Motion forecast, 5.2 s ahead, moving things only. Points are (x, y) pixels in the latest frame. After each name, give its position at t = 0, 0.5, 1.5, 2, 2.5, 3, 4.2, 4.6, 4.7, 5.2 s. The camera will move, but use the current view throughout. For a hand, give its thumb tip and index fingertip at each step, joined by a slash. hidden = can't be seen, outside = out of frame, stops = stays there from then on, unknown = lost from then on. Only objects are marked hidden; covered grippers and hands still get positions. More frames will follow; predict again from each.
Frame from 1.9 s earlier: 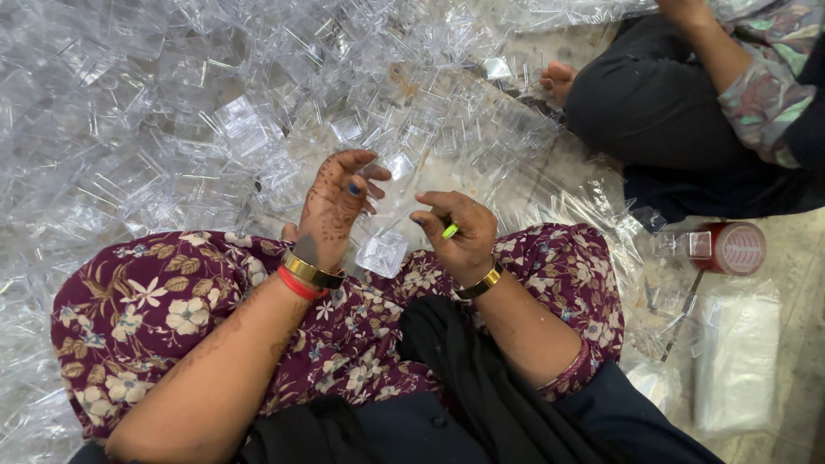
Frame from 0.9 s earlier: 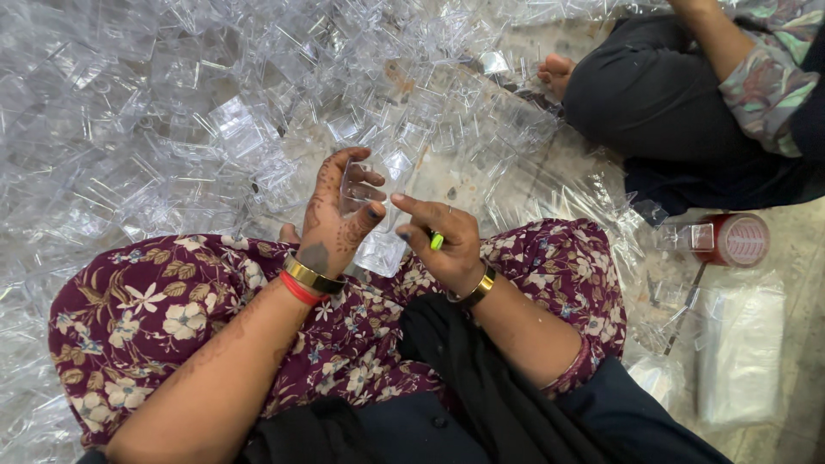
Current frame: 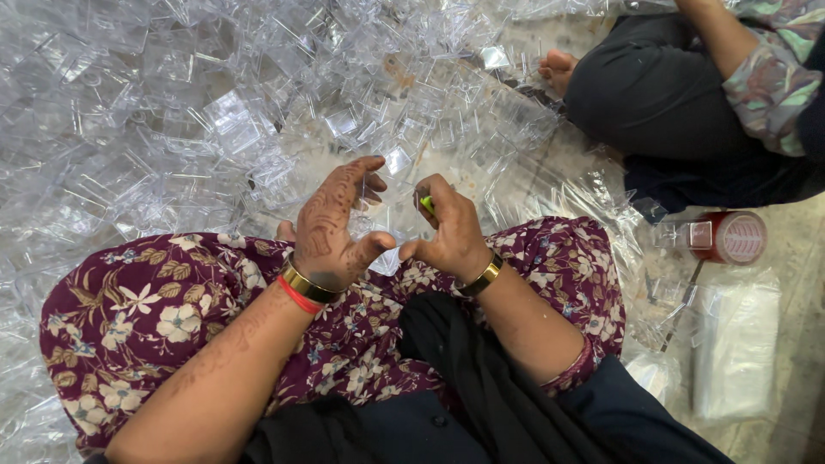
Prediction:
lime green utility knife: (427, 204) (419, 216) (469, 193) (454, 196) (452, 196) (438, 164) (435, 193) (439, 178) (437, 181) (443, 174)
clear plastic box piece: (384, 213) (382, 215) (380, 234) (380, 249) hidden hidden hidden hidden hidden hidden
clear plastic box piece: hidden hidden hidden hidden hidden hidden (394, 150) (373, 137) (369, 130) (405, 163)
left hand: (396, 246)/(375, 157) (401, 247)/(373, 164) (377, 274)/(396, 204) (367, 287)/(396, 238) (317, 200)/(292, 124) (374, 154)/(377, 101) (416, 193)/(369, 77) (361, 125)/(357, 82) (341, 108)/(363, 85) (419, 199)/(403, 111)
right hand: (399, 258)/(420, 201) (387, 245)/(421, 217) (466, 147)/(455, 158) (432, 153)/(436, 173) (418, 153)/(430, 173) (406, 126)/(415, 145) (447, 164)/(409, 144) (449, 140)/(428, 152) (445, 145)/(427, 160) (431, 213)/(433, 169)

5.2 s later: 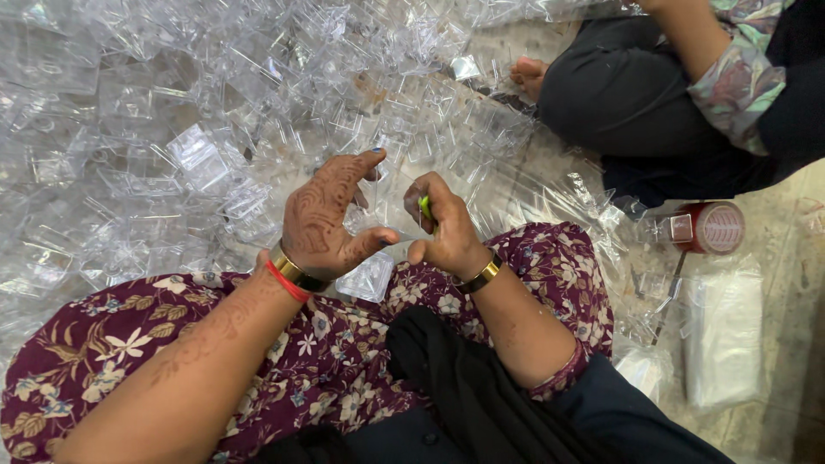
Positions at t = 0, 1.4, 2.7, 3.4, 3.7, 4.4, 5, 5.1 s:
lime green utility knife: (425, 209) (428, 206) (418, 212) (424, 203) (427, 203) (434, 193) (413, 245) (415, 256)
clear plastic box piece: (385, 204) (375, 201) (383, 197) (382, 206) (366, 193) (396, 179) hidden hidden
left hand: (402, 244)/(379, 153) (391, 225)/(365, 162) (404, 249)/(375, 152) (360, 176)/(383, 169) (363, 177)/(369, 154) (404, 208)/(385, 136) (206, 151)/(176, 125) (201, 159)/(182, 144)
right hand: (416, 253)/(414, 201) (412, 218)/(419, 211) (399, 223)/(419, 216) (428, 209)/(420, 208) (416, 215)/(412, 198) (402, 200)/(410, 153) (400, 270)/(386, 211) (399, 277)/(384, 214)

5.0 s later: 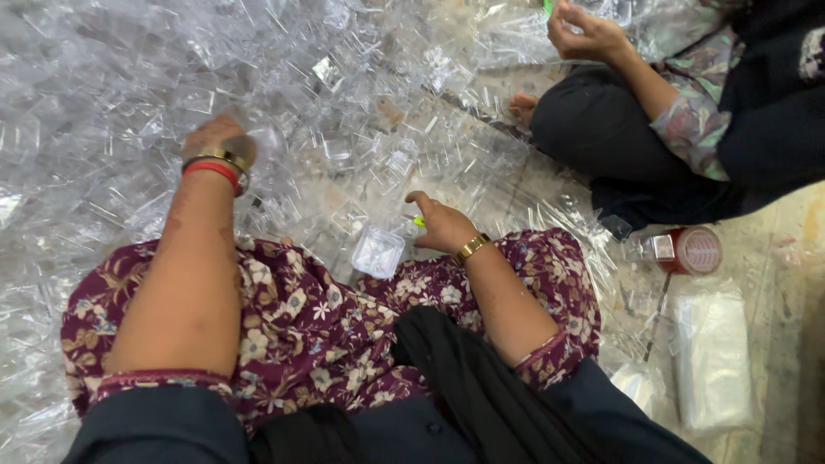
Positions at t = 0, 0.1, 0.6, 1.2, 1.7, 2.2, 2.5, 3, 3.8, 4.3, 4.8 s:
lime green utility knife: (420, 222) (422, 230) (428, 222) (432, 189) (447, 192) (433, 185) (428, 164) (426, 178) (417, 185) (426, 182) (430, 179)
clear plastic box piece: hidden hidden (290, 148) (403, 161) (401, 175) (393, 150) (402, 153) (402, 173) (381, 167) (394, 155) (399, 161)
left hand: (255, 122)/(233, 102) (250, 130)/(235, 119) (302, 135)/(278, 132) (391, 156)/(383, 139) (394, 164)/(389, 99) (390, 154)/(397, 98) (374, 127)/(404, 111) (386, 139)/(410, 149) (377, 157)/(378, 125) (378, 164)/(380, 134) (386, 173)/(386, 152)
right hand: (407, 244)/(398, 189) (406, 248)/(397, 191) (403, 233)/(406, 188) (396, 188)/(408, 147) (431, 192)/(404, 181) (423, 185)/(408, 175) (434, 160)/(419, 163) (418, 208)/(415, 181) (405, 186)/(410, 196) (405, 178)/(412, 145) (413, 171)/(420, 142)

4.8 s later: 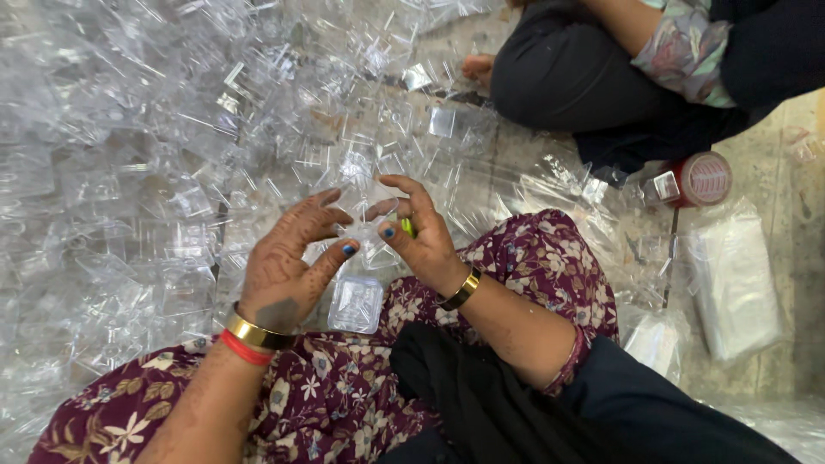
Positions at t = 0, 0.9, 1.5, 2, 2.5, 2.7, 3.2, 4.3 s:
lime green utility knife: (406, 227) (394, 244) (405, 234) (417, 225) (408, 227) (402, 228) (400, 240) (407, 230)
clear plastic box piece: (363, 222) (346, 228) (357, 218) (365, 230) (370, 237) (366, 243) (365, 239) (361, 233)
left hand: (352, 247)/(346, 218) (336, 236)/(330, 207) (357, 240)/(336, 212) (385, 271)/(350, 186) (391, 283)/(349, 179) (390, 288)/(353, 184) (397, 285)/(348, 190) (359, 255)/(333, 191)
right hand: (383, 231)/(382, 180) (362, 261)/(368, 186) (368, 246)/(378, 186) (412, 205)/(389, 199) (407, 265)/(399, 224) (397, 278)/(396, 229) (390, 268)/(398, 240) (391, 247)/(399, 245)

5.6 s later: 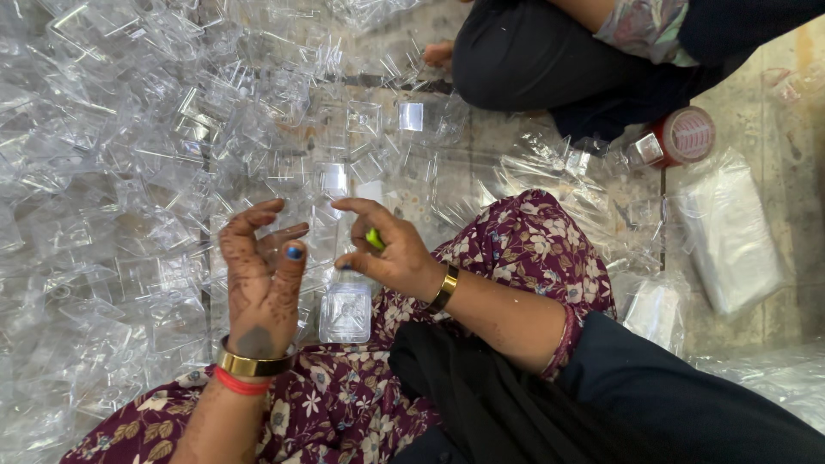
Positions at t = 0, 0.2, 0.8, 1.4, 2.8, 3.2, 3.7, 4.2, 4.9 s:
lime green utility knife: (375, 238) (357, 261) (395, 226) (400, 228) (412, 204) (410, 211) (441, 318) outside outside
clear plastic box piece: (313, 236) (310, 259) (327, 215) (338, 200) (372, 190) (371, 182) (418, 289) outside outside
left hand: (302, 247)/(271, 212) (299, 256)/(275, 220) (309, 229)/(303, 221) (325, 219)/(318, 216) (381, 227)/(342, 158) (386, 207)/(346, 139) (327, 288)/(242, 210) outside outside
right hand: (341, 267)/(338, 213) (329, 299)/(315, 243) (367, 232)/(365, 218) (384, 213)/(378, 197) (382, 164)/(374, 172) (365, 163)/(366, 181) (448, 280)/(412, 258) outside outside

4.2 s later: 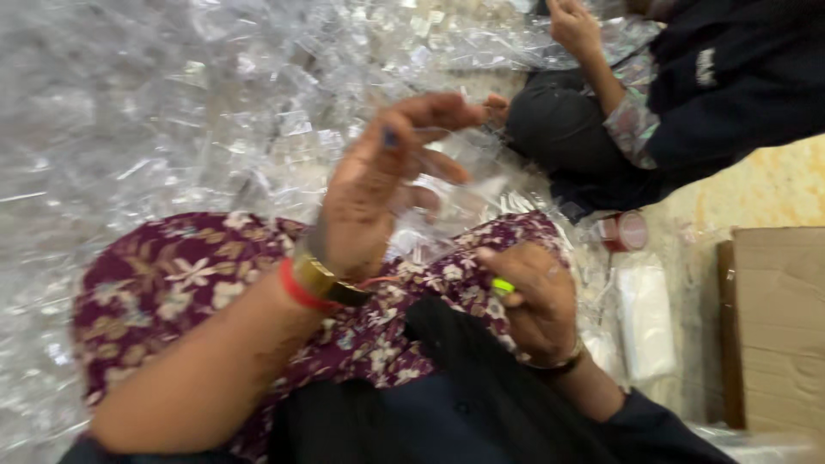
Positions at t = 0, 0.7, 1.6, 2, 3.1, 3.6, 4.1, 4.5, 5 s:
lime green utility knife: (503, 286) (473, 270) (444, 252) (459, 274) (437, 214) (461, 200) (460, 101) (468, 110) (487, 105)
clear plastic box piece: (483, 245) (485, 236) (428, 233) (424, 250) hidden hidden hidden hidden hidden
clear plastic box piece: hidden hidden hidden hidden hidden hidden hidden (405, 116) (436, 83)
left hand: (385, 128)/(450, 100) (488, 173)/(519, 173) (385, 175)/(408, 167) (408, 204)/(410, 194) (322, 103)/(316, 91) (371, 158)/(361, 143) (353, 184)/(343, 177) (401, 131)/(387, 105) (428, 88)/(410, 91)
right hand: (498, 282)/(483, 254) (482, 282)/(483, 272) (452, 258)/(457, 254) (436, 263)/(443, 262) (426, 217)/(424, 207) (440, 196)/(445, 191) (426, 94)/(429, 84) (442, 102)/(442, 94) (463, 90)/(457, 96)

